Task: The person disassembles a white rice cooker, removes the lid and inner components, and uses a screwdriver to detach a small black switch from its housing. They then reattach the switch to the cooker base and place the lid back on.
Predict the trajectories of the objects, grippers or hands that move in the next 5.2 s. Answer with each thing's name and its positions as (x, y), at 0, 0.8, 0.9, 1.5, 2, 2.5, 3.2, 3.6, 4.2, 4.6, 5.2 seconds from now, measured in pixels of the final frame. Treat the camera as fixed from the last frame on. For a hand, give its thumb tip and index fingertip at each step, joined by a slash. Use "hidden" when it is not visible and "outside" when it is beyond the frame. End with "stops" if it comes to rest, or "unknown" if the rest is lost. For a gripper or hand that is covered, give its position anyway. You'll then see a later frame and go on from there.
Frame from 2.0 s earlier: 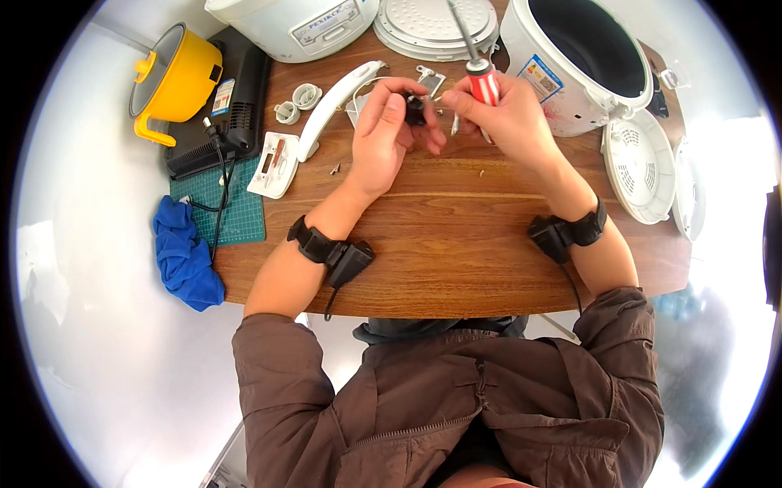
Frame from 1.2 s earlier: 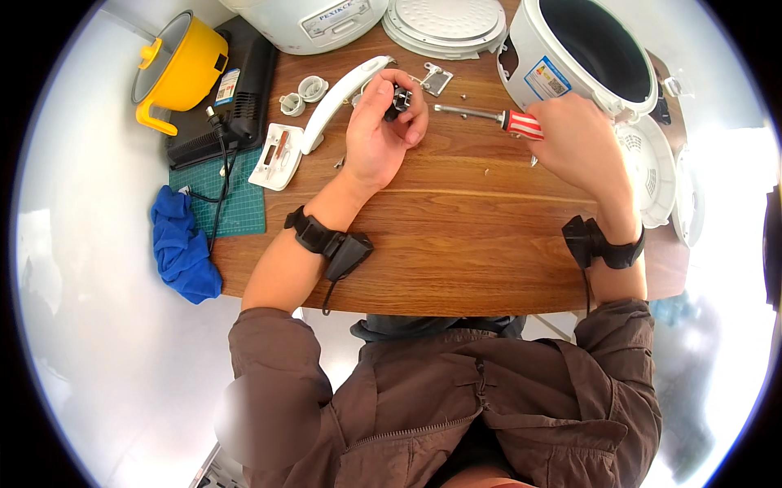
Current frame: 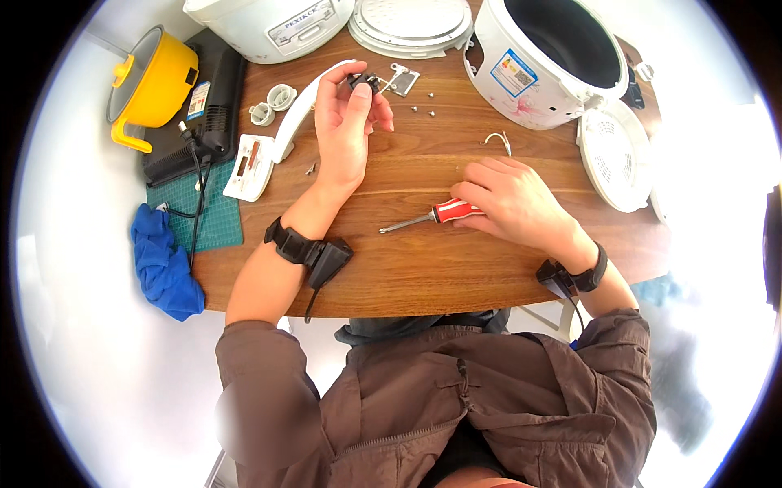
small black power socket switch: (364, 84) (377, 87) (377, 87) (384, 88) (384, 89) (386, 89) (384, 91) (384, 92) (381, 90) (378, 89) (385, 92)
flag-patterned screwdriver: (445, 212) (442, 195) (451, 193) stops
white floral rice cooker body: (546, 61) (546, 61) (546, 61) (546, 61) (557, 57) (564, 1) (534, 4) (535, 21) (629, 49) (568, 45) (552, 49)
left hand: (363, 88)/(366, 68) (380, 92)/(382, 71) (384, 93)/(384, 71) (391, 96)/(389, 72) (390, 96)/(389, 72) (394, 95)/(388, 71) (394, 103)/(388, 74) (391, 102)/(388, 74) (386, 100)/(385, 70) (383, 99)/(380, 69) (394, 103)/(387, 74)
right hand: (464, 224)/(470, 200) (467, 206)/(461, 169) (472, 200)/(466, 167) (558, 98)/(571, 47) (563, 92)/(577, 72) (675, 43)/(649, 19) (624, 40)/(598, 20) (625, 58)/(600, 40) unknown

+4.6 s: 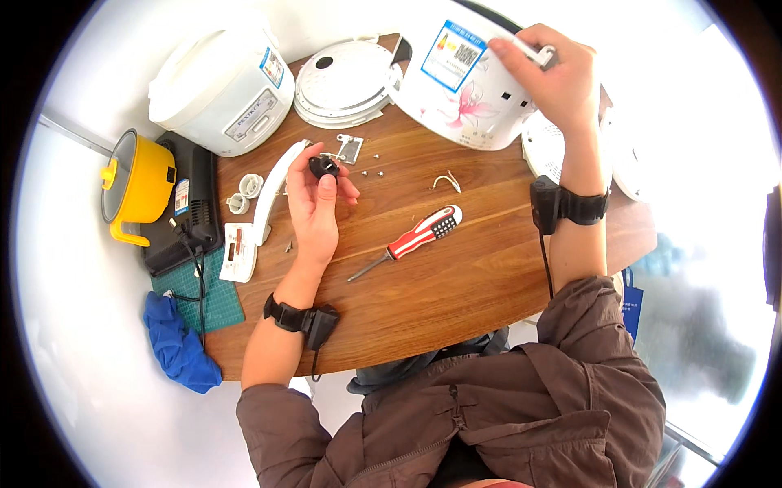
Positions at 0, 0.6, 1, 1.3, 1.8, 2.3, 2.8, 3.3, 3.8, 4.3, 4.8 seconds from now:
small black power socket switch: (324, 166) (330, 167) (336, 171) (331, 168) (326, 171) (330, 174) (336, 171) (270, 174) (273, 155) (242, 141) (286, 148)
white floral rice cooker body: (470, 76) (456, 87) (467, 85) (477, 81) stops
round white vented base cover: (546, 149) (546, 149) (546, 149) (546, 149) (546, 149) (596, 164) (610, 195) (190, 159) (164, 171) (194, 139) (223, 110)
left hand: (329, 175)/(322, 146) (339, 176)/(329, 150) (348, 177)/(337, 156) (341, 176)/(333, 155) (331, 175)/(324, 161) (339, 177)/(333, 160) (341, 177)/(340, 152) (297, 191)/(267, 154) (292, 172)/(246, 146) (252, 160)/(228, 138) (265, 172)/(271, 153)
right hand: (494, 46)/(511, 47) (446, 82)/(469, 68) (448, 100)/(469, 89) (452, 117)/(472, 94) (559, 167)/(571, 148) (554, 182)/(558, 173) (595, 204)/(608, 192) (424, 146)/(399, 134) (382, 154)/(342, 147) (391, 136)/(361, 130) (389, 145)/(367, 135)

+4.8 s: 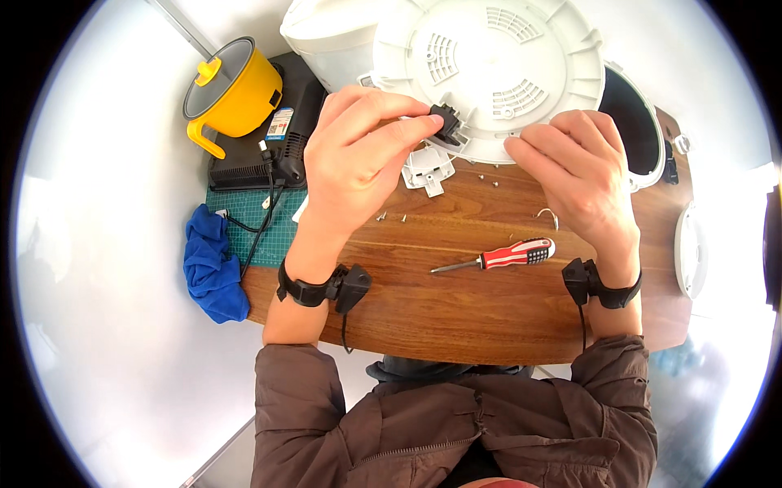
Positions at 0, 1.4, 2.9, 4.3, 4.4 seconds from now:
small black power socket switch: (446, 123) (417, 106) (419, 113) (555, 132) (587, 106)
round white vented base cover: (489, 67) (497, 64) (484, 70) (587, 100) (616, 94)
left hand: (410, 135)/(433, 121) (419, 110)/(387, 76) (413, 121)/(409, 88) (442, 137)/(454, 87) (440, 134)/(452, 90)
right hand: (538, 166)/(528, 149) (522, 168)/(509, 147) (499, 176)/(482, 161) (680, 104)/(653, 79) (692, 108)/(671, 86)

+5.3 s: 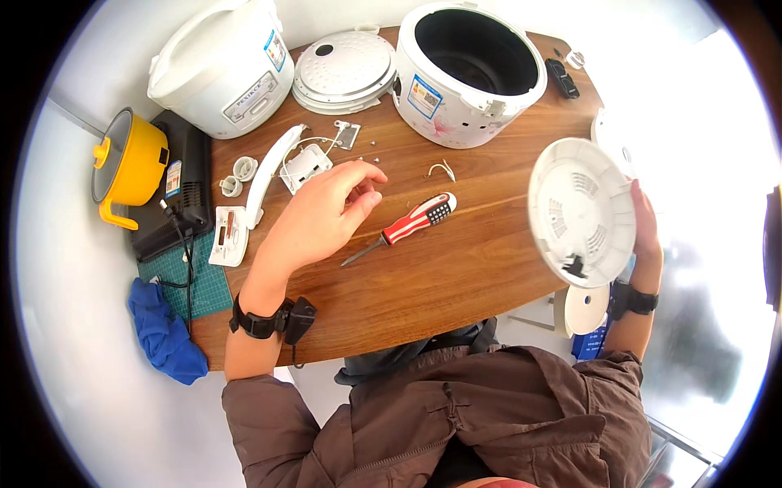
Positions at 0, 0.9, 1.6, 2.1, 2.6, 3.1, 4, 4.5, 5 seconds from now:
small black power socket switch: (574, 265) (533, 249) stops
white floral rice cooker body: (467, 76) (467, 76) (462, 74) (470, 29) (418, 76) (319, 103) (222, 116) (223, 100) (247, 108)
round white vented base cover: (583, 212) (534, 208) stops
metal heating plate with wired lever assembly: hidden hidden hidden hidden hidden (497, 41) (459, 47) (464, 60) (514, 110)
left hand: (376, 196)/(377, 184) (397, 238)/(395, 215) (356, 199)/(359, 172) (302, 127)/(303, 102) (357, 203)/(327, 126) (285, 234)/(216, 134) (126, 292)/(129, 174) (119, 256)/(133, 150) (95, 201)/(152, 96)
right hand: (632, 178)/(606, 175) (587, 162)/(589, 159) (457, 100)/(473, 86) (616, 28)/(570, 11) (568, 77)/(509, 51) (496, 67)/(393, 78) (467, 40)/(462, 36) (467, 43)/(463, 39) (524, 83)/(518, 68)

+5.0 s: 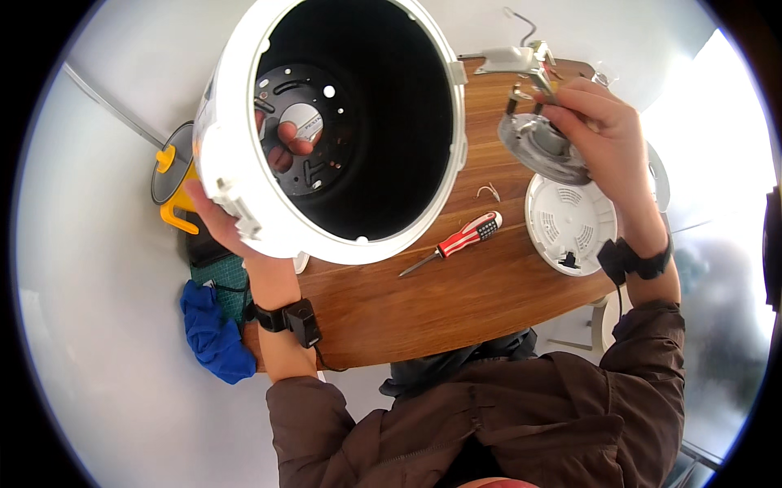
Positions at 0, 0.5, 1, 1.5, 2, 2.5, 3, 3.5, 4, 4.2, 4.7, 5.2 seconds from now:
white floral rice cooker body: (330, 128) (346, 124) (378, 137) (387, 134) (401, 134) (412, 142) (421, 147) (446, 155) (442, 145) (437, 142) (467, 124) (483, 127)
metal heating plate with wired lever assembly: (544, 134) (542, 155) (409, 114) (410, 123) (425, 126) hidden hidden hidden hidden hidden (397, 117) (425, 90)
left hand: (182, 188)/(240, 108) (211, 169)/(253, 116) (232, 163)/(302, 95) (259, 159)/(312, 107) (305, 147)/(339, 118) (328, 151)/(357, 121) (347, 156)/(377, 131) (365, 169)/(378, 139) (400, 160)/(384, 134) (398, 158)/(383, 134) (405, 115)/(401, 102) (424, 86)/(420, 68)
right hand: (550, 111)/(545, 99) (558, 126)/(551, 109) (472, 153)/(463, 143) (458, 162)/(459, 160) (456, 160)/(451, 159) (459, 164)/(455, 156) (451, 178)/(433, 152) (458, 178)/(443, 157) (457, 163)/(447, 144) (448, 156)/(439, 138) (526, 46)/(491, 66) (558, 105)/(541, 97)

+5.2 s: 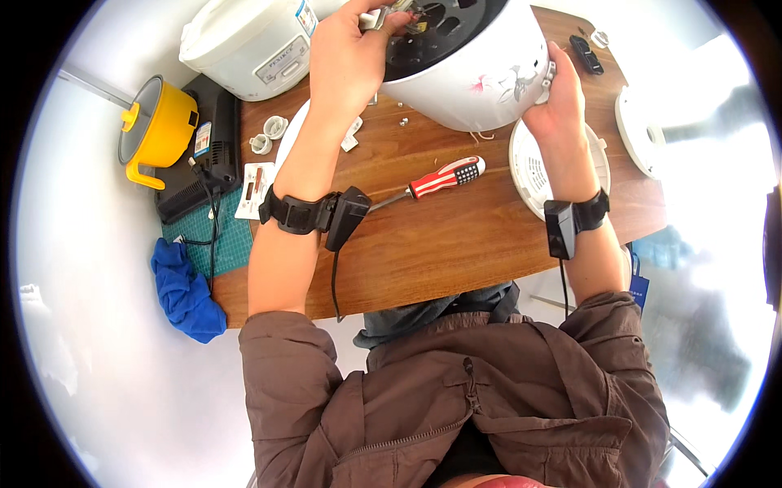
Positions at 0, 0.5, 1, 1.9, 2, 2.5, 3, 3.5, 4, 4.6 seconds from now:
white floral rice cooker body: (464, 61) (481, 79) (494, 84) (496, 81) (499, 84) (494, 77) (492, 97) (493, 82) (499, 73) (494, 73)
round white vented base cover: (550, 171) (550, 171) (550, 171) (591, 163) (579, 156) stops
metal heating plate with wired lever assembly: (397, 17) (434, 32) (457, 42) (464, 43) (469, 44) (478, 53) (489, 56) (523, 61) (533, 67) (529, 65)
left hand: (397, 14)/outside (433, 24)/(426, 5) (458, 32)/(449, 11) (467, 36)/(460, 15) (470, 42)/(465, 20) (453, 50)/(487, 31) (492, 70)/(498, 36) (455, 46)/(432, 4) (437, 59)/(443, 20) (430, 34)/(439, 0)
right hand: (552, 47)/(533, 37) (559, 100)/(536, 84) (533, 207)/(551, 159) (595, 223)/(584, 201) (590, 222)/(585, 194) (522, 57)/(502, 28) (499, 68)/(504, 49) (514, 69)/(509, 54) (526, 78)/(523, 63) (533, 73)/(508, 54)

